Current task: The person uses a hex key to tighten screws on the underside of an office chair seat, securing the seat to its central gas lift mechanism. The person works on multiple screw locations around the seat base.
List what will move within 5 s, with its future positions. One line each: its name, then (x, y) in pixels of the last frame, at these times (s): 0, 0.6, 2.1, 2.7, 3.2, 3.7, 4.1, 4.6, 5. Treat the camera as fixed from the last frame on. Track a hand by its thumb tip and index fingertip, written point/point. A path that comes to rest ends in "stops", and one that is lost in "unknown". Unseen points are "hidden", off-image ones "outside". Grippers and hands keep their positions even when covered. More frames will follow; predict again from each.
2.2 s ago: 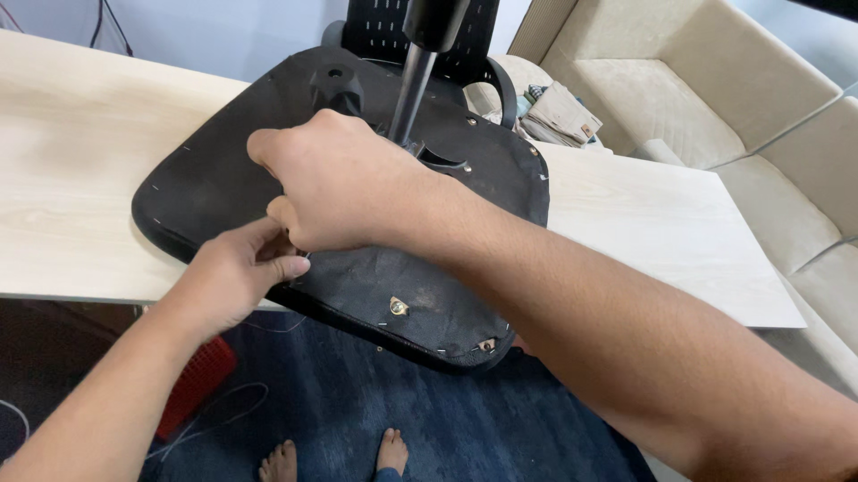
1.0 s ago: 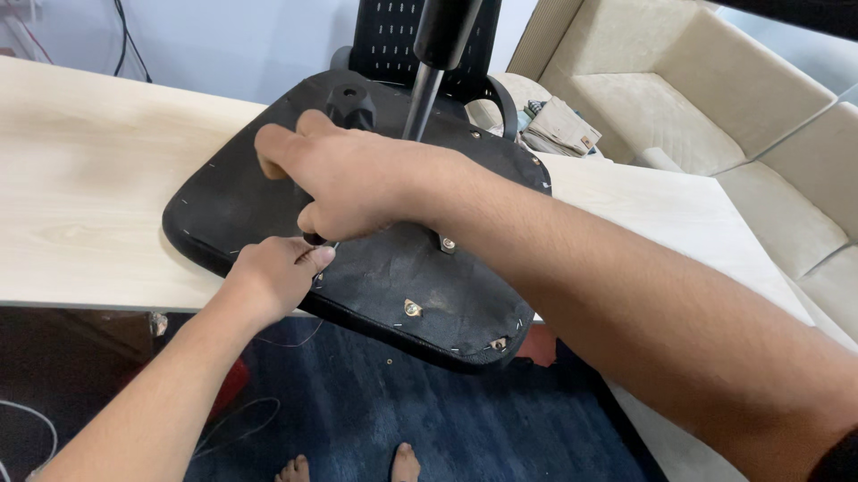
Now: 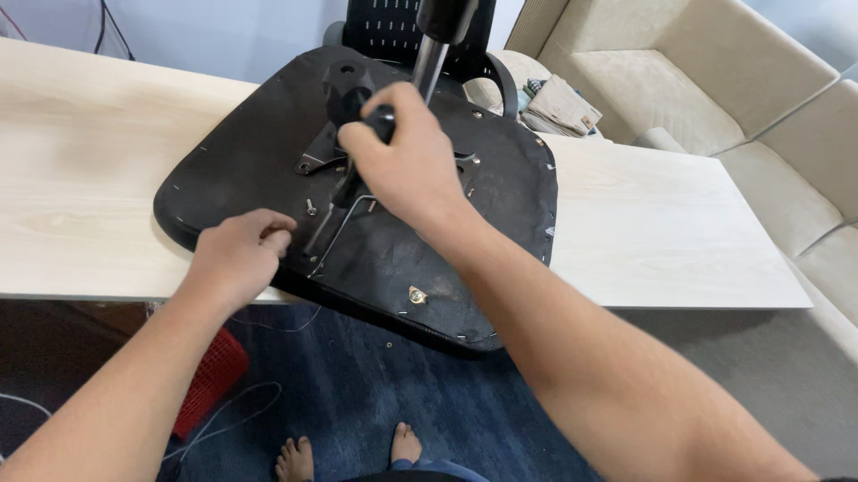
black office chair seat with gas lift: (362, 201) (371, 189) (354, 197) (386, 195) stops
black-handled screwdriver: (349, 181) (282, 281) (413, 316) (408, 295) (390, 193) (404, 194) (403, 192) (401, 188) (408, 175)
small silver screw: (310, 206) (310, 206) (310, 206) (371, 249) (356, 228) (340, 208) (348, 209) (349, 217) (343, 216)
left hand: (282, 232)/(288, 226) (231, 219)/(173, 178) (301, 268)/(290, 211) (372, 258)/(370, 252) (338, 218)/(342, 211) (340, 221)/(343, 209) (346, 220)/(348, 210) (346, 225)/(351, 216) (347, 222)/(343, 211)
right hand: (349, 125)/(371, 113) (287, 258)/(308, 229) (398, 320)/(422, 312) (425, 258)/(442, 260) (450, 171)/(451, 179) (442, 180)/(449, 190) (438, 177)/(444, 188) (433, 170)/(449, 173) (428, 141)/(449, 130)

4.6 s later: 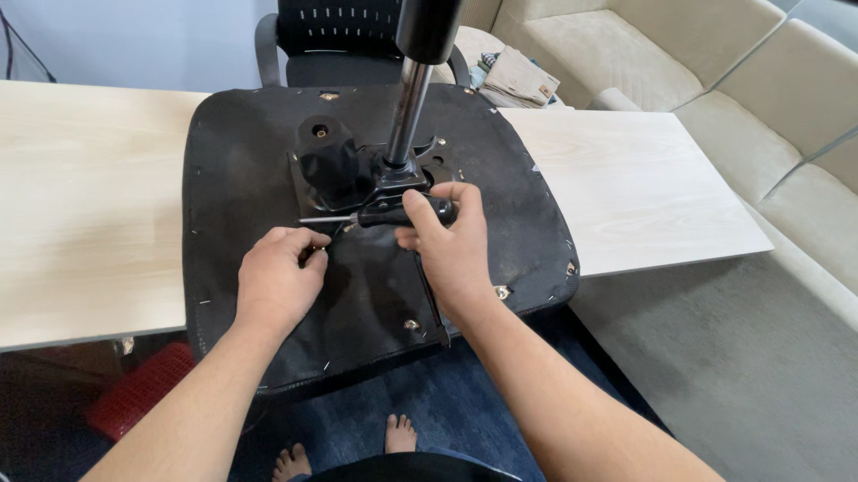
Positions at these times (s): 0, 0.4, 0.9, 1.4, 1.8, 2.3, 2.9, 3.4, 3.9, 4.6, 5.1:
black-handled screwdriver: (378, 214) (385, 206) (363, 206) (350, 208) (340, 208) hidden hidden (320, 243) (328, 226) (342, 246) (316, 243)
left hand: (320, 253)/(324, 242) (322, 249)/(316, 236) (323, 252)/(324, 246) (324, 252)/(324, 243) (322, 253)/(323, 243) (320, 254)/(320, 246) (321, 255)/(319, 247) (322, 256)/(319, 248) (319, 254)/(316, 246) (317, 264)/(319, 249) (325, 274)/(326, 245)
right hand: (411, 192)/(428, 191) (404, 168)/(425, 151) (361, 165)/(378, 119) (356, 168)/(355, 119) (335, 178)/(331, 142) (278, 202)/(288, 173) (285, 190)/(282, 160) (295, 189)/(291, 141) (329, 206)/(325, 159) (405, 239)/(357, 197) (365, 184)/(318, 187)

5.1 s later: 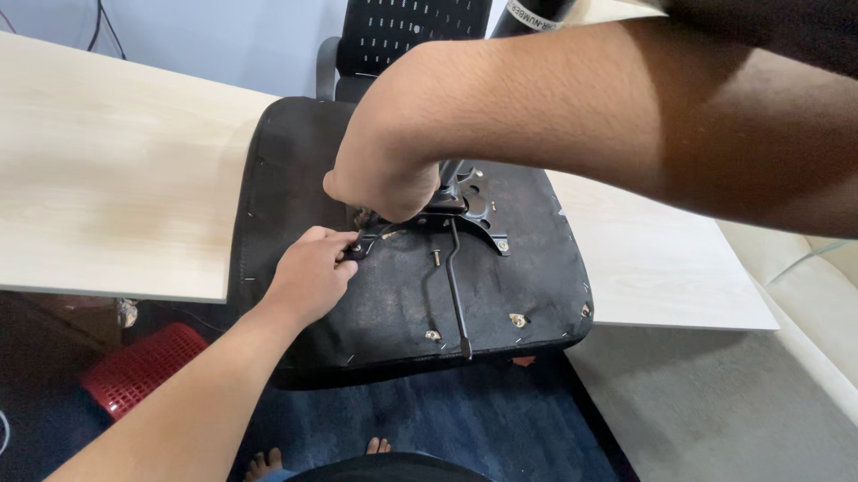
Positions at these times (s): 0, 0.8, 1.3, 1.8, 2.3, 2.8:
black-handled screwdriver: (363, 220) (354, 208) (353, 215) (355, 206) (374, 210) (353, 178)
left hand: (352, 263)/(357, 238) (364, 244)/(355, 245) stops
right hand: (418, 172)/(372, 174) (339, 165)/(359, 146) (337, 151)/(351, 144) (373, 175)/(338, 144) (424, 168)/(393, 159) (402, 139)/(381, 132)

